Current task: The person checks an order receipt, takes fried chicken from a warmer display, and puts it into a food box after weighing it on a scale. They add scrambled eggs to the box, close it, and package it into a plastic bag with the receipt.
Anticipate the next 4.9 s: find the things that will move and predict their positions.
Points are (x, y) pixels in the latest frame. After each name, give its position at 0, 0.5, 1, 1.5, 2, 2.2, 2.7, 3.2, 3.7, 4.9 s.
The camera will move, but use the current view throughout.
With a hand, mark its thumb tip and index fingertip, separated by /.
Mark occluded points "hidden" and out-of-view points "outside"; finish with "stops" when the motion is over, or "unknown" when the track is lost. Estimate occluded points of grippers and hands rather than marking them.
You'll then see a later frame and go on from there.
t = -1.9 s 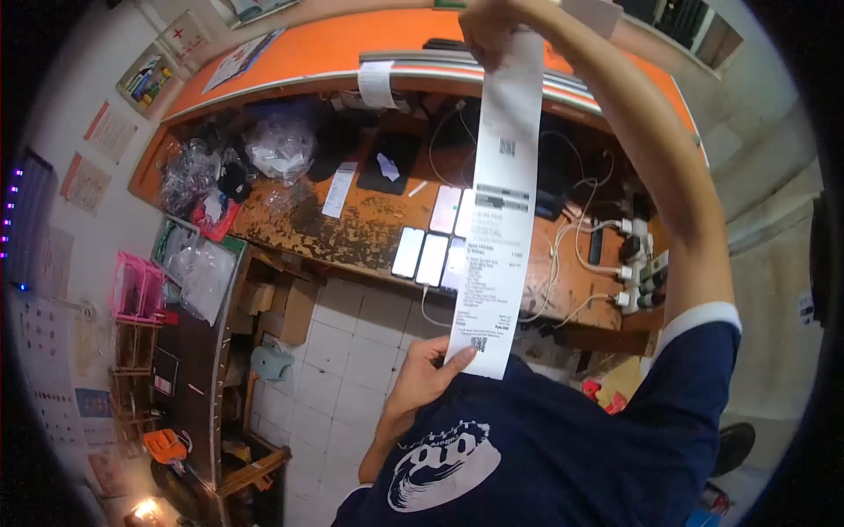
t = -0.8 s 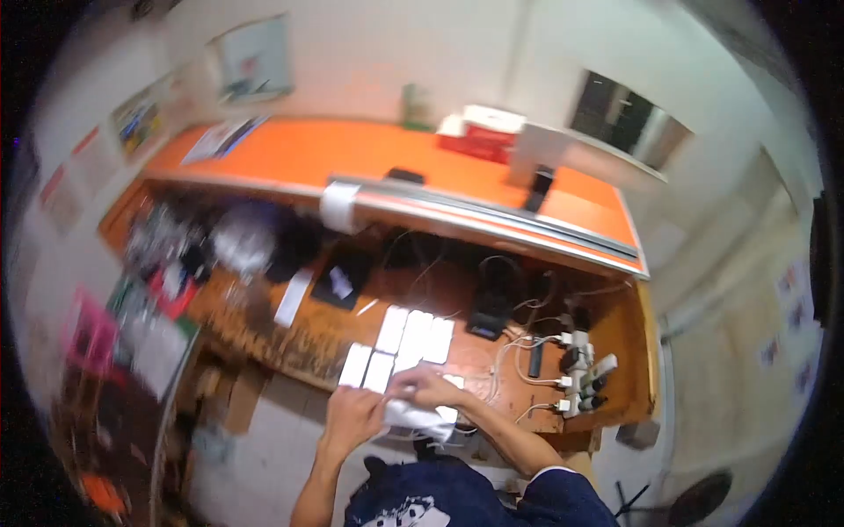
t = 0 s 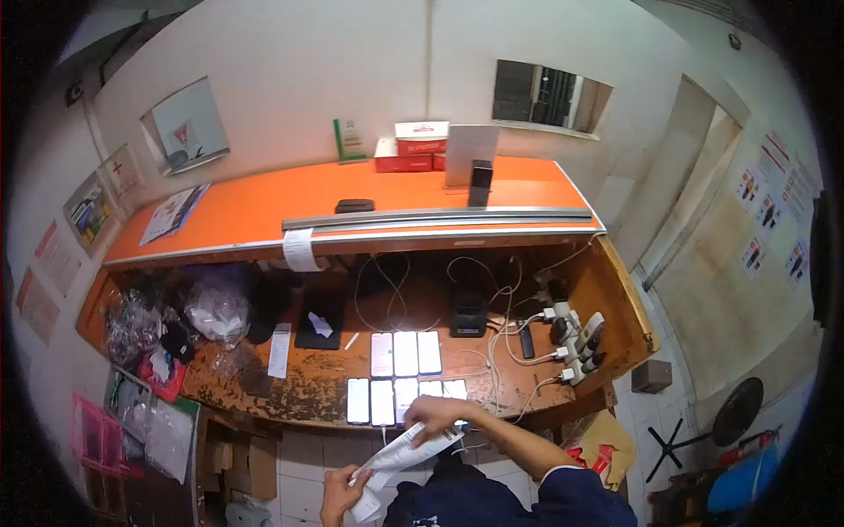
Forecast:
white order receipt: (373, 490) (354, 421) (329, 338) (311, 485) hidden hidden hidden hidden hidden hidden
white order receipt: (417, 447) (335, 328) (307, 267) (301, 245) hidden hidden hidden hidden hidden hidden
left hand: (370, 473)/(365, 474) (338, 382)/(342, 390) (307, 307)/(316, 308) (285, 473)/(285, 469) unknown
right hand: (418, 445)/(418, 433) (331, 285)/(327, 277) (305, 225)/(305, 220) (313, 232)/(313, 226) outside/(126, 509) unknown

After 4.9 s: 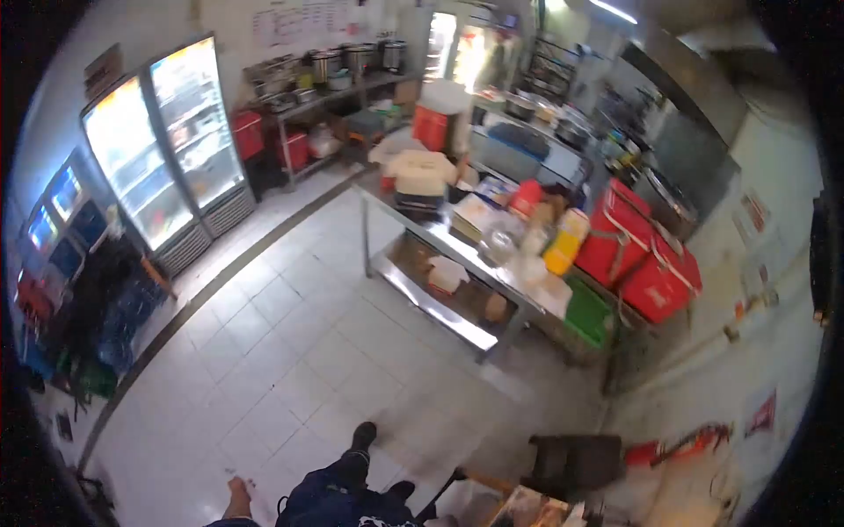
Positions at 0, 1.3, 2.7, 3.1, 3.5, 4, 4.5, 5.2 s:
white order receipt: hidden (297, 64) hidden hidden (335, 73) (304, 109) (242, 187) (318, 450)
clear plastic cup: hidden (328, 80) (366, 47) (363, 48) hidden hidden hidden hidden
left hand: (233, 468)/(239, 467) (293, 57)/(303, 58) (325, 66)/(328, 70) unknown
right hand: (502, 471)/(540, 453) (337, 100)/(346, 90) (363, 76)/(371, 70) unknown

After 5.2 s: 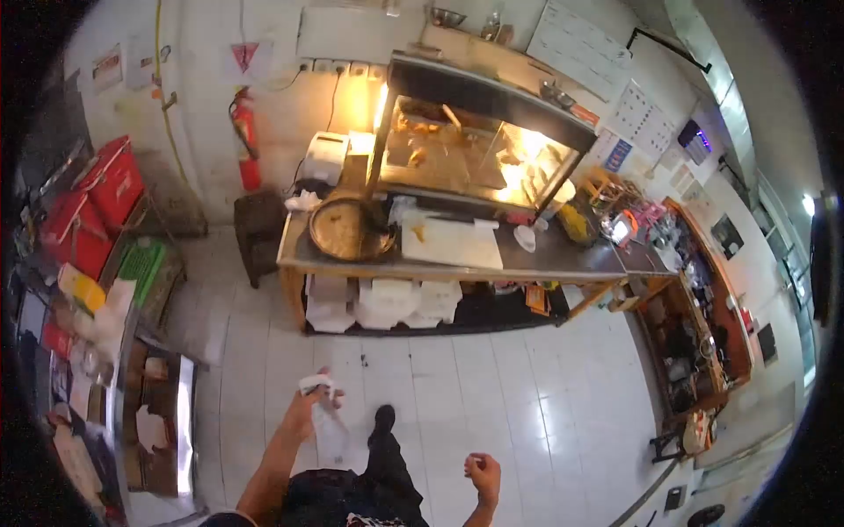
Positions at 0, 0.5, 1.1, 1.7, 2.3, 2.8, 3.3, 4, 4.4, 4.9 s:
white order receipt: (326, 419) (339, 289) (388, 196) (376, 205) (253, 304) (151, 343) outside hidden hidden hidden
left hand: (326, 386)/(328, 371) (321, 261)/(312, 260) (398, 193)/(390, 196) (410, 194)/(403, 175) (272, 255)/(252, 248) (155, 318)/(141, 317) (140, 522)/outside unknown
right hand: (469, 457)/(471, 456) (414, 196)/(416, 189) (413, 182)/(413, 187) (400, 178)/(386, 180) (224, 226)/(201, 249) (115, 267)/(107, 290) unknown

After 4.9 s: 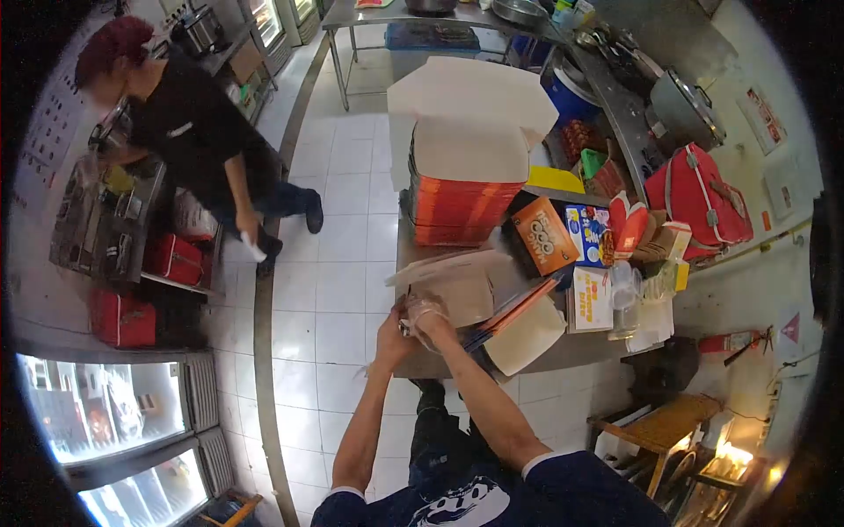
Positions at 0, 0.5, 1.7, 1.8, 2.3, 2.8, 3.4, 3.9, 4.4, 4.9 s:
white order receipt: hidden hidden (661, 516) (662, 523) outside hidden hidden hidden outside (728, 408)
red and white food box: (451, 290) (462, 270) outside outside hidden outside hidden hidden hidden hidden
left hand: (423, 332)/(404, 299) (425, 317)/(413, 285) (678, 507)/(682, 497) (676, 517)/(678, 510) outside unknown
right hand: (409, 307)/(414, 296) (416, 295)/(421, 289) outside outside outside outside outside outside (684, 507)/(685, 503) (756, 353)/(756, 350)

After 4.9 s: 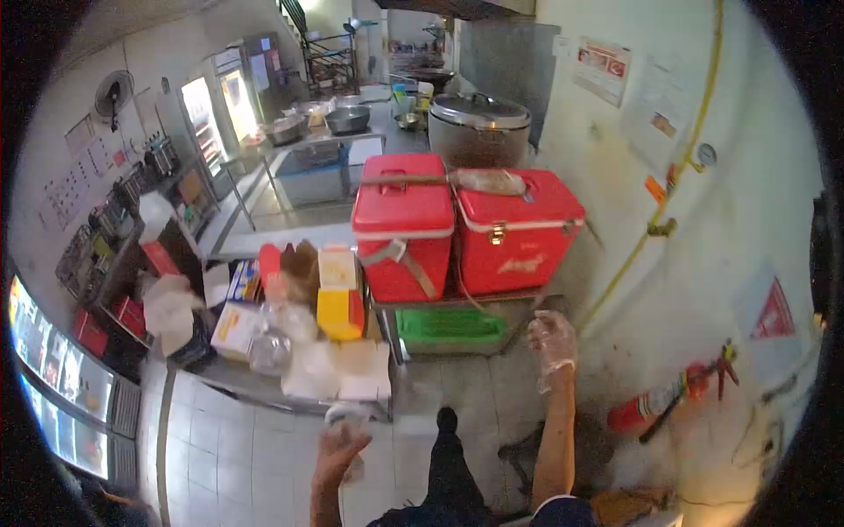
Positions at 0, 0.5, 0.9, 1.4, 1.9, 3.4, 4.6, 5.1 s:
white order receipt: (348, 424) (391, 178) (365, 217) (480, 197) (462, 111) hidden hidden hidden
plastic-wrapped wooden rice paddle: (455, 179) (455, 179) (389, 178) (382, 191) (382, 191) (382, 191) hidden hidden
red cooler lid: (520, 198) (520, 198) (520, 198) (517, 194) (534, 132) hidden (522, 295) (522, 295)
left hand: (363, 431)/(357, 418) (434, 174)/(437, 165) (393, 190)/(389, 180) (521, 211)/(528, 181) (507, 128)/(512, 115) unknown
right hand: (538, 324)/(538, 318) (549, 256)/(551, 253) (567, 238)/(571, 237) (566, 244)/(568, 239) (572, 220)/(573, 210) unknown

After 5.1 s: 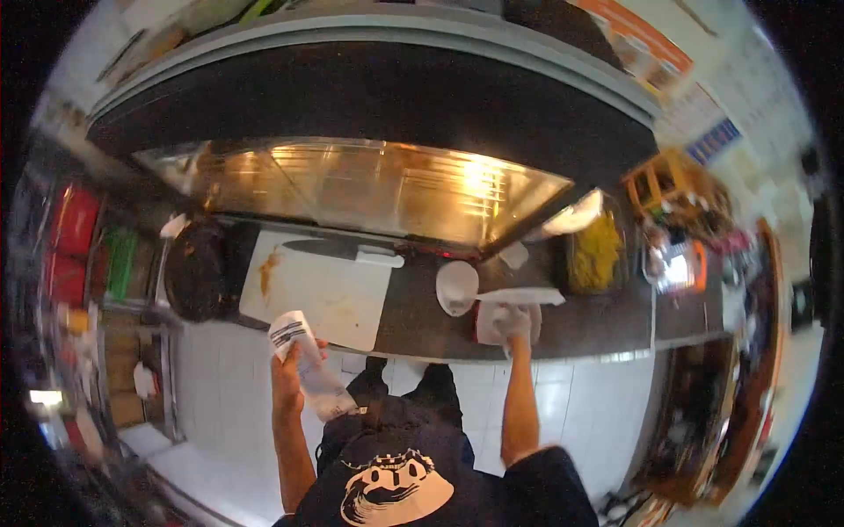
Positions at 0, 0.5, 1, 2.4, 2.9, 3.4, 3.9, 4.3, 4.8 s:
white order receipt: (311, 366) (428, 239) (302, 246) (295, 391) (413, 340) (418, 340) (436, 357) (342, 355) (316, 396)
sliding glass warmer door: (455, 195) (450, 202) (328, 179) (269, 185) stops
piece of fried chicken: hidden hidden hidden (479, 251) (506, 336) (531, 346) (509, 348) (471, 351) (461, 351)
left hand: (302, 342)/(309, 333) (457, 240)/(483, 219) (302, 245)/(292, 228) (269, 372)/(276, 362) (446, 347)/(451, 340) (454, 338)/(454, 333) (441, 352)/(439, 345) (344, 360)/(343, 358) (318, 390)/(316, 388)
right hand: (495, 319)/(501, 306) (520, 333)/(531, 316) (455, 302)/(463, 280) (484, 259)/(479, 237) (502, 347)/(507, 321) (527, 354)/(530, 333) (508, 356)/(510, 335) (473, 353)/(472, 340) (457, 354)/(458, 341)

